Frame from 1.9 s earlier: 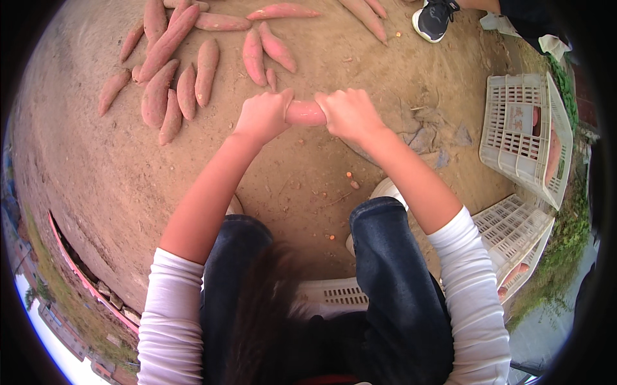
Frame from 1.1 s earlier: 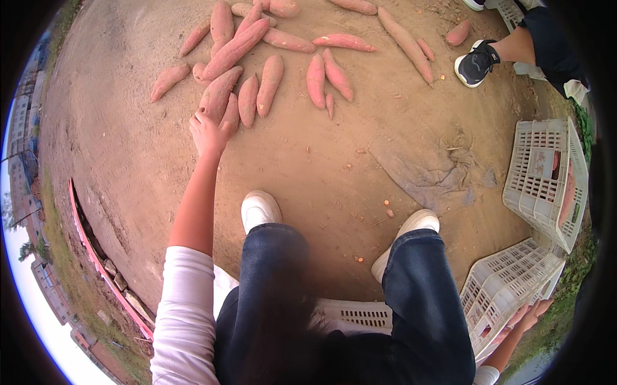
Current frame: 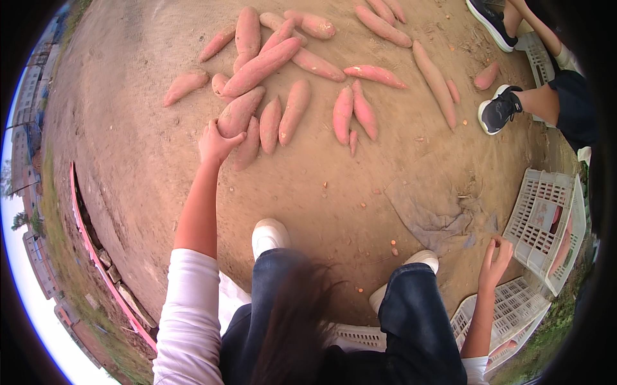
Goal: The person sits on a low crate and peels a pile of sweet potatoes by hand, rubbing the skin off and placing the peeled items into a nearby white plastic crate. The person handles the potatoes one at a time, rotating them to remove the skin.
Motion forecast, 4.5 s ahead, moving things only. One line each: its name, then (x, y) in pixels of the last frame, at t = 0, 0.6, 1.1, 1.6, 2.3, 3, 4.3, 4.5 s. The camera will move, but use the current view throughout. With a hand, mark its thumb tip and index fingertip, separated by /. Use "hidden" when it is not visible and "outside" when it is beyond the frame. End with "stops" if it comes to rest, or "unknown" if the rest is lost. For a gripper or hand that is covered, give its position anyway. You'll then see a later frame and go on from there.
large long sweet potato: (262, 66) (265, 67) (273, 75) (325, 133) (417, 181) (394, 169) (386, 195) (383, 187)
left hand: (244, 136)/(213, 116) (255, 97)/(226, 87) (277, 103)/(250, 98) (313, 147)/(308, 158) (327, 196)/(337, 170) (386, 214)/(365, 188) (377, 240)/(374, 211) (369, 237)/(370, 201)
right hand: (493, 242)/(494, 241) (476, 234)/(476, 234) (463, 226)/(462, 225) (431, 210)/(427, 201) (426, 161)/(415, 163) (379, 166)/(393, 157) (406, 158)/(395, 157) (375, 178)/(378, 166)

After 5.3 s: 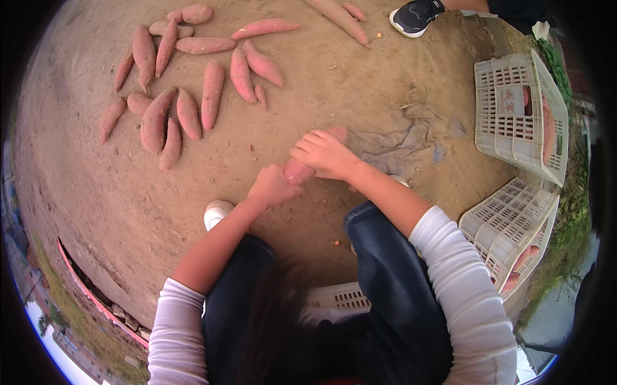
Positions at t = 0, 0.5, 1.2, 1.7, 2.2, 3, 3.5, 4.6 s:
large long sweet potato: (312, 157) (306, 149) (310, 150) (309, 150) (307, 150) (304, 155) (301, 156) (299, 159)
left hand: (298, 189)/(287, 177) (302, 178)/(298, 178) (304, 185)/(300, 184) (306, 183)/(301, 184) (302, 178)/(299, 176) (299, 190)/(297, 176) (299, 187)/(297, 186) (291, 190)/(295, 193)
right hand: (313, 163)/(299, 152) (310, 151)/(305, 126) (318, 97)/(319, 69) (346, 88)/(353, 60) (332, 100)/(331, 68) (355, 112)/(358, 86) (327, 139)/(323, 106) (310, 175)/(295, 149)

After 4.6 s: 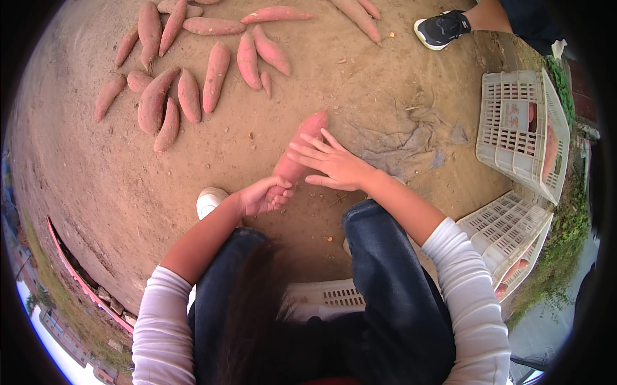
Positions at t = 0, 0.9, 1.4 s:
large long sweet potato: (300, 151) (311, 142) (300, 157)
left hand: (289, 182)/(293, 186) (293, 188)/(285, 170) (281, 196)/(277, 169)
right hand: (310, 168)/(297, 141) (311, 156)/(296, 147) (355, 123)/(354, 92)

